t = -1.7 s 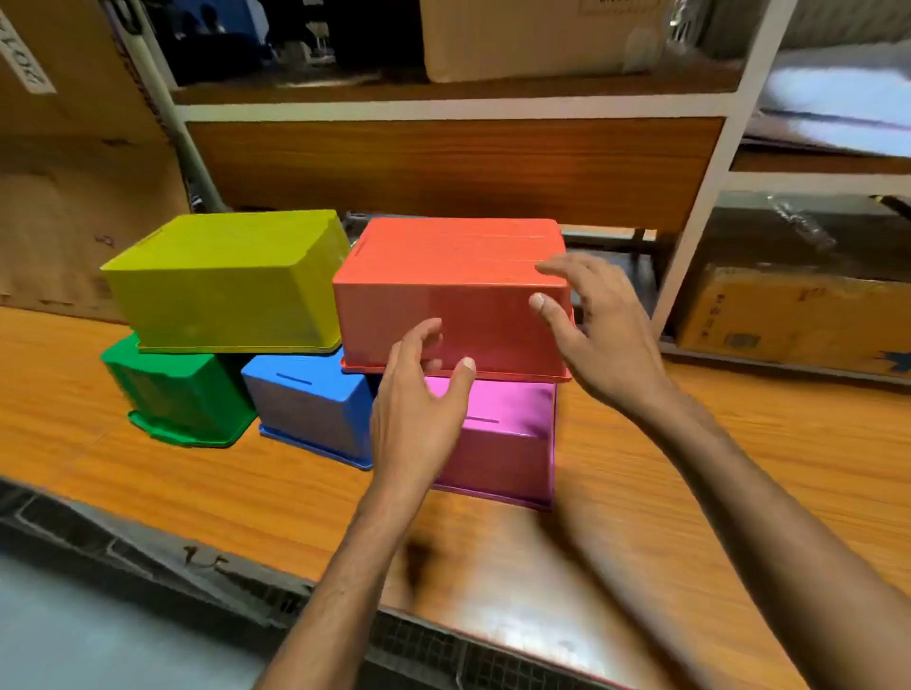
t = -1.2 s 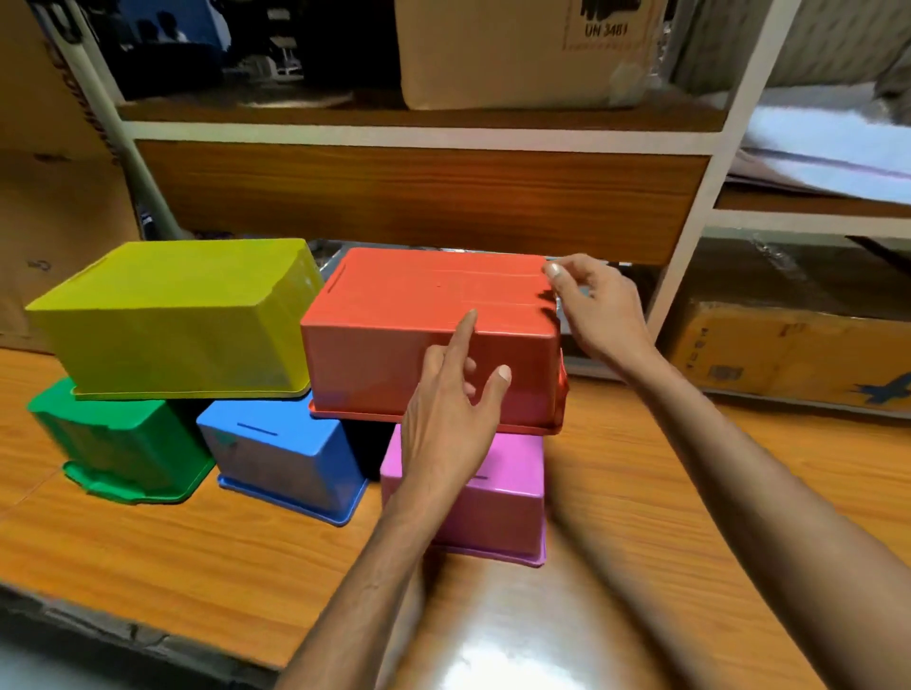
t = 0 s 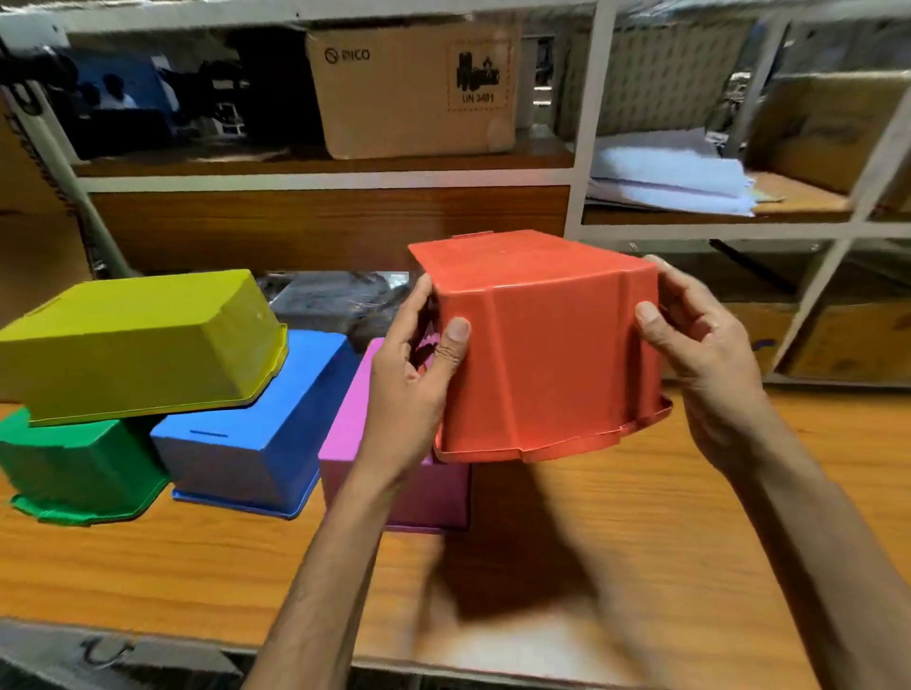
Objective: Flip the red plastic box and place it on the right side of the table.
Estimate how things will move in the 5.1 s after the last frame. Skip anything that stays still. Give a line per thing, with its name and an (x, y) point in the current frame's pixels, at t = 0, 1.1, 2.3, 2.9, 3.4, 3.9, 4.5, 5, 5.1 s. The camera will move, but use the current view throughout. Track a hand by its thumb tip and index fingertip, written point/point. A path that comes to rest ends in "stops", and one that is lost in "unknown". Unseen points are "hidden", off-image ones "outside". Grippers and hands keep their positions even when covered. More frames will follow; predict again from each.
red plastic box: (541, 346) outside outside outside outside outside outside outside outside
left hand: (471, 326)/(441, 277) outside outside outside outside outside outside outside outside
right hand: (642, 317)/(658, 259) outside outside outside outside outside outside outside outside

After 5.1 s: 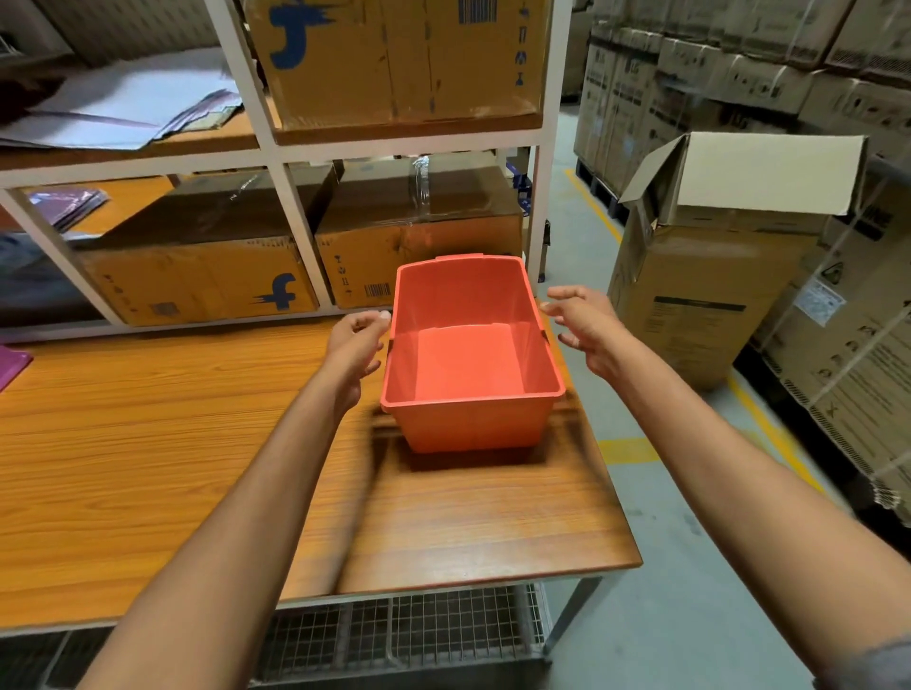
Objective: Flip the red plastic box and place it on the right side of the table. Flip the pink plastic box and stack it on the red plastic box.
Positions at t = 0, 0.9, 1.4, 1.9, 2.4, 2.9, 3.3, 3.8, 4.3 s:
pink plastic box: (11, 366) (11, 366) (11, 366) (11, 366) (11, 366) (89, 397) (73, 327) (112, 383) (102, 376)
left hand: (388, 311)/(385, 313) outside/(114, 673) outside outside outside outside outside outside outside
right hand: (545, 308)/(544, 293) outside/(202, 652) outside outside outside outside outside outside outside

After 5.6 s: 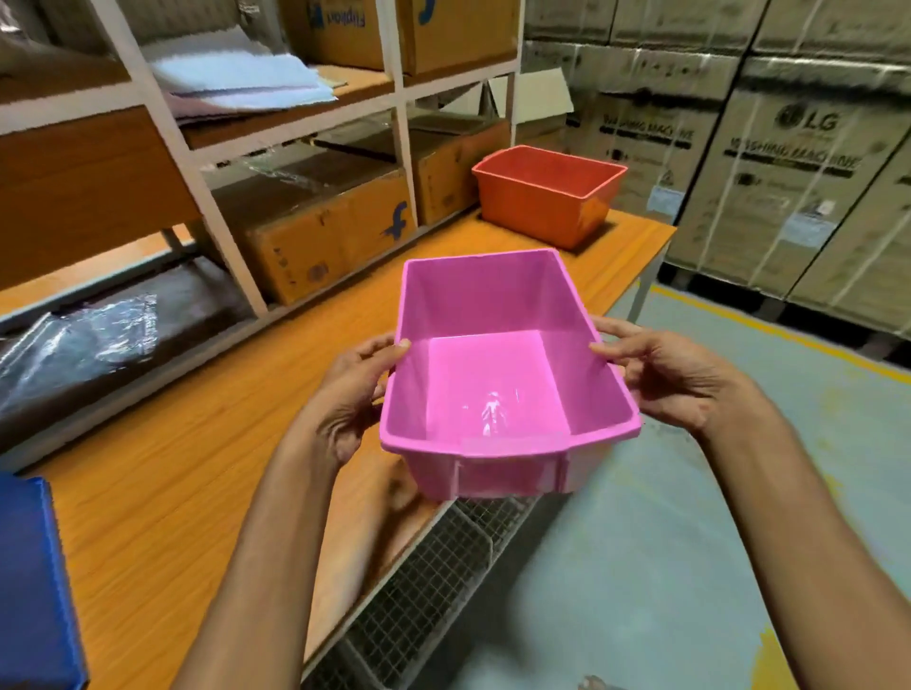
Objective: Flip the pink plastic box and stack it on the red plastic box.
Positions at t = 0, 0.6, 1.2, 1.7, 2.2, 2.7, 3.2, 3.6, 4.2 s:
pink plastic box: (498, 377) (783, 342) (841, 231) (791, 155) (706, 115) (613, 80) (584, 116) (575, 147) (577, 153)
left hand: (411, 346)/(418, 337) (713, 365)/(699, 322) (787, 229)/(772, 205) (751, 113)/(735, 116) (698, 72)/(688, 80) (596, 76)/(587, 66) (566, 116)/(557, 110) (550, 156)/(545, 153) (555, 157)/(540, 157)
right hand: (592, 360)/(573, 324) (887, 403)/outside outside (875, 125)/(851, 112) (767, 65)/(727, 76) (665, 66)/(642, 49) (623, 102)/(603, 90) (610, 129)/(591, 124) (607, 137)/(588, 138)

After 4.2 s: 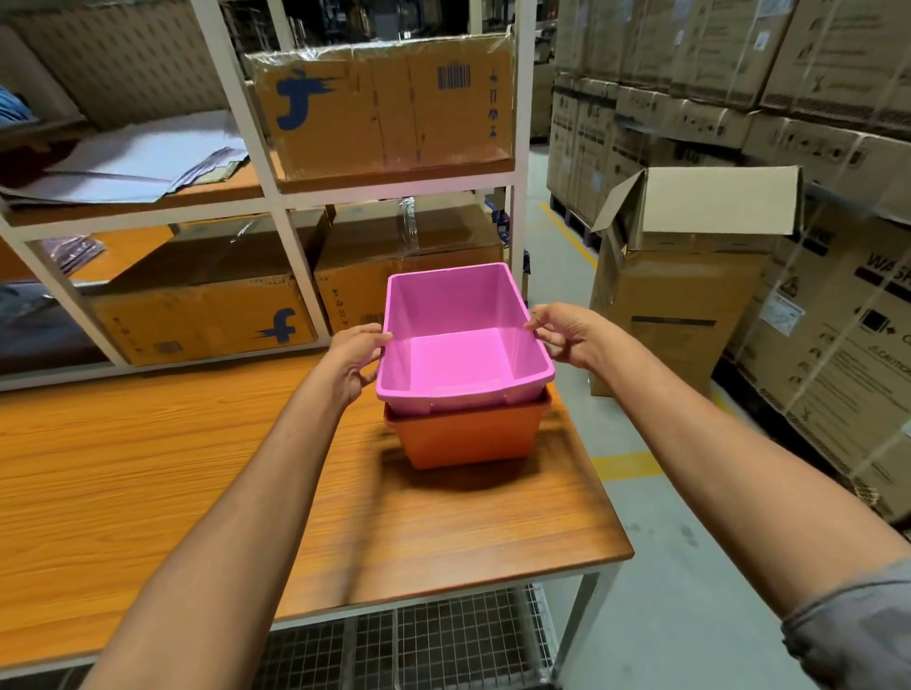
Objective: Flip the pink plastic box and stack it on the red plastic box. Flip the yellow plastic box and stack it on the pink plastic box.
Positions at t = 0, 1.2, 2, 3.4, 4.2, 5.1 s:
left hand: (390, 339)/(388, 327) (374, 568)/(340, 515) outside outside outside outside
right hand: (527, 336)/(520, 321) (436, 556)/(424, 497) outside outside outside outside

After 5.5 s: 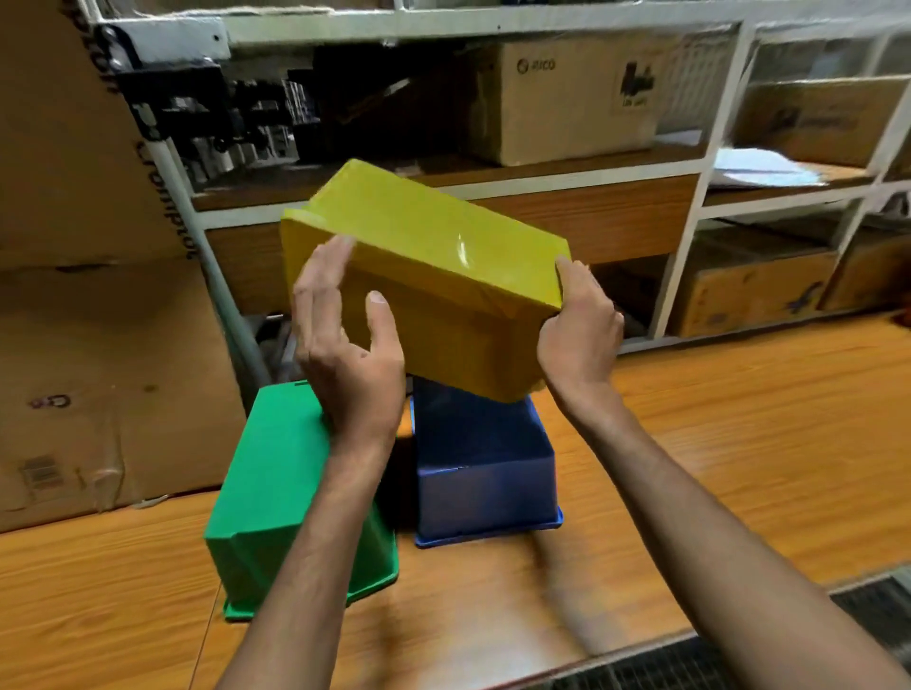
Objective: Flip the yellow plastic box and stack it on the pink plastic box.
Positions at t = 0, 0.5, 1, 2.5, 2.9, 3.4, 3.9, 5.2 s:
yellow plastic box: (434, 282) (482, 250) (474, 289) (491, 358) (598, 364) (885, 491) outside outside
left hand: (374, 301)/(349, 252) (422, 343)/(412, 306) (405, 328)/(398, 310) (409, 354)/(425, 351) (497, 379)/(505, 343) (852, 517)/(818, 450) outside outside
right hand: (579, 306)/(566, 258) (576, 348)/(562, 330) (574, 342)/(567, 303) (588, 337)/(582, 311) (743, 444)/(734, 368) outside outside outside

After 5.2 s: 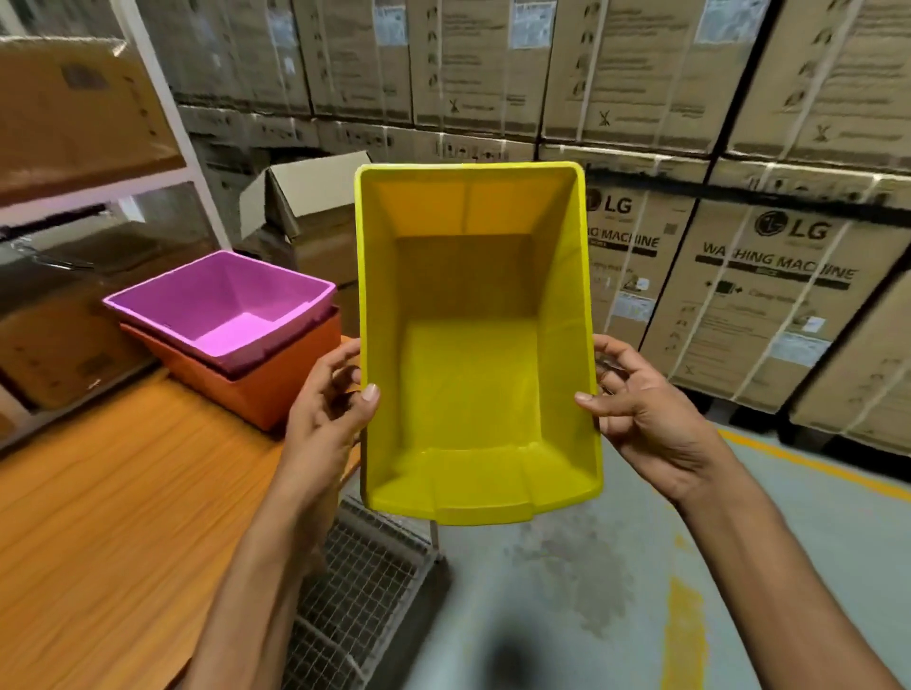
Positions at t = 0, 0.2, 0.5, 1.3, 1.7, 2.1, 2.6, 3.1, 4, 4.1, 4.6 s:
yellow plastic box: (477, 341) (450, 265) (366, 201) (224, 229) (231, 269) (236, 282) (239, 287) (238, 286) (209, 192) (204, 188) (217, 188)
left hand: (381, 382)/(364, 334) (373, 315)/(350, 268) (297, 251)/(265, 210) (117, 231)/(129, 227) (138, 279)/(143, 281) (167, 298)/(164, 299) (176, 309)/(167, 312) (187, 313)/(165, 315) (117, 186)/(105, 151) (111, 173)/(101, 143) (53, 123)/(28, 150)
right hand: (574, 395)/(571, 336) (545, 313)/(536, 261) (463, 246)/(448, 203) (272, 180)/(250, 179) (274, 225)/(271, 218) (286, 256)/(270, 247) (289, 263)/(276, 262) (294, 271)/(279, 264) (255, 146)/(248, 133) (253, 138)/(246, 126) (282, 144)/(288, 139)

